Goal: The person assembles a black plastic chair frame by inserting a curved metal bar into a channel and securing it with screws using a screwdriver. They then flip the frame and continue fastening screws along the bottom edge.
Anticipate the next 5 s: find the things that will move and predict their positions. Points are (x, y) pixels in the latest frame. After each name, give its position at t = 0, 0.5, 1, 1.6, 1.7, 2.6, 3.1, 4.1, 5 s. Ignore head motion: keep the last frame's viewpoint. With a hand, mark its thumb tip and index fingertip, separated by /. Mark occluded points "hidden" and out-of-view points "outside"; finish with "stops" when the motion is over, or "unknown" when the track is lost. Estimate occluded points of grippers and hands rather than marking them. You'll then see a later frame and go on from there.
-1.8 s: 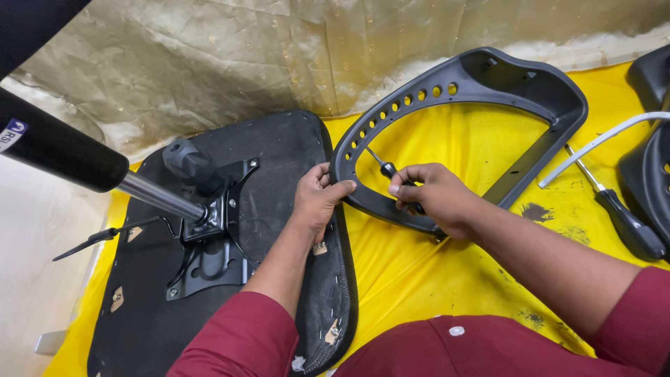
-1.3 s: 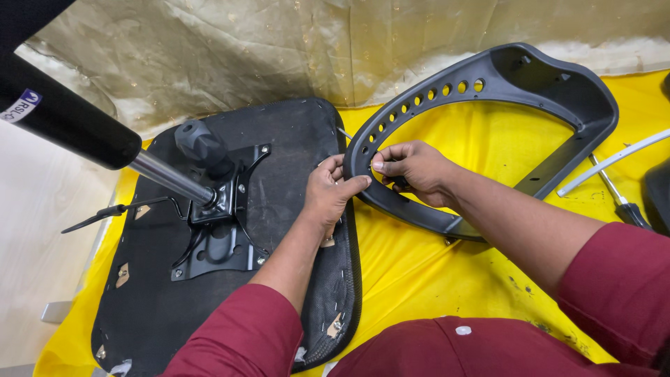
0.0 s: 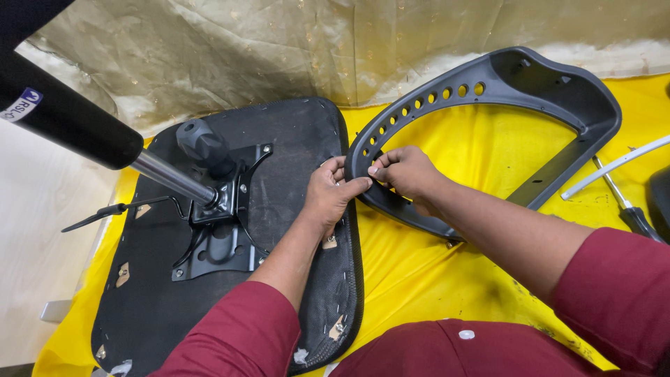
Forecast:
small black-handled screwdriver: (385, 184) (430, 188) (441, 195) (436, 195) (436, 196) (432, 191) (444, 186) (447, 177) (445, 164)
small screw: hidden hidden (372, 167) (370, 171) (370, 171) (369, 172) (372, 172) (377, 176) (381, 178)
right hand: (370, 171)/(373, 176) (447, 208)/(439, 181) (455, 215)/(455, 199) (449, 214)/(452, 198) (449, 214)/(451, 199) (459, 187)/(458, 188) (474, 198)/(468, 183) (490, 194)/(496, 167) (509, 165)/(510, 144)

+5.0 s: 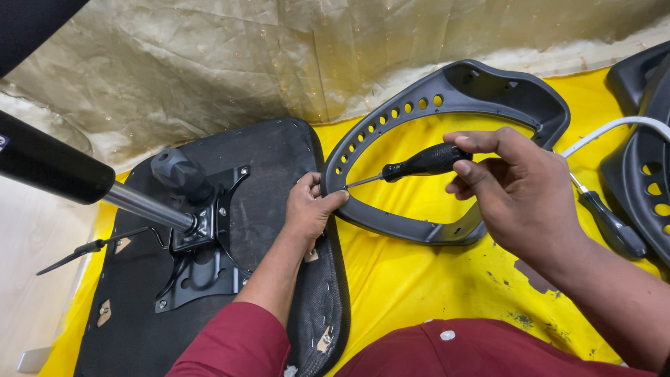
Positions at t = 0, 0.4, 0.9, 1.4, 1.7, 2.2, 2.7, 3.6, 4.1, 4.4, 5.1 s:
right hand: (460, 165)/(459, 146) (455, 157)/(473, 145) (461, 162)/(461, 141) (441, 154)/(470, 139) (446, 164)/(450, 137) (445, 147)/(469, 138) (450, 158)/(446, 129) (448, 156)/(455, 124) (454, 162)/(447, 134) (442, 155)/(461, 137) (460, 158)/(446, 133)

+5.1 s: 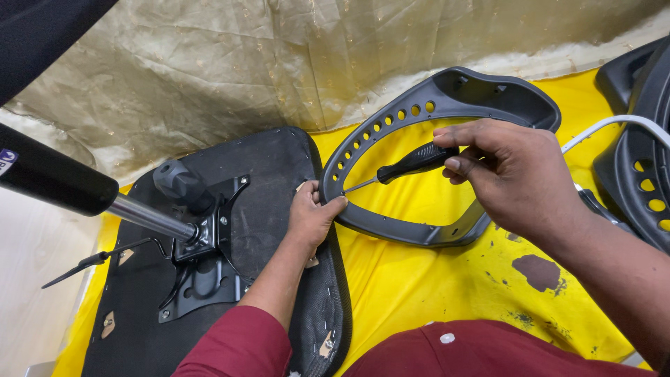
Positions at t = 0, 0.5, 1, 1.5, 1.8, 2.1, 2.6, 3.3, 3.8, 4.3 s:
right hand: (454, 162)/(441, 138) (442, 155)/(450, 135) (446, 166)/(440, 135) (441, 155)/(444, 132) (436, 151)/(439, 129) (436, 167)/(433, 136) (419, 182)/(426, 152) (439, 174)/(425, 146) (428, 164)/(435, 134) (442, 166)/(430, 137)

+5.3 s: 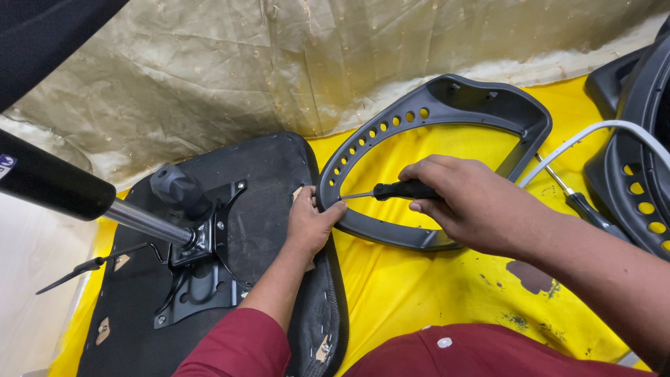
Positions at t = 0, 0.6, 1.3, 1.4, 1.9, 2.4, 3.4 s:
small black-handled screwdriver: (394, 191) (397, 205) (386, 194) (383, 193) stops
right hand: (414, 208)/(406, 177) (406, 204)/(428, 211) (398, 210)/(396, 184) (392, 209)/(394, 186) (385, 205)/(397, 180) (388, 219)/(388, 190) (391, 207)/(386, 176)

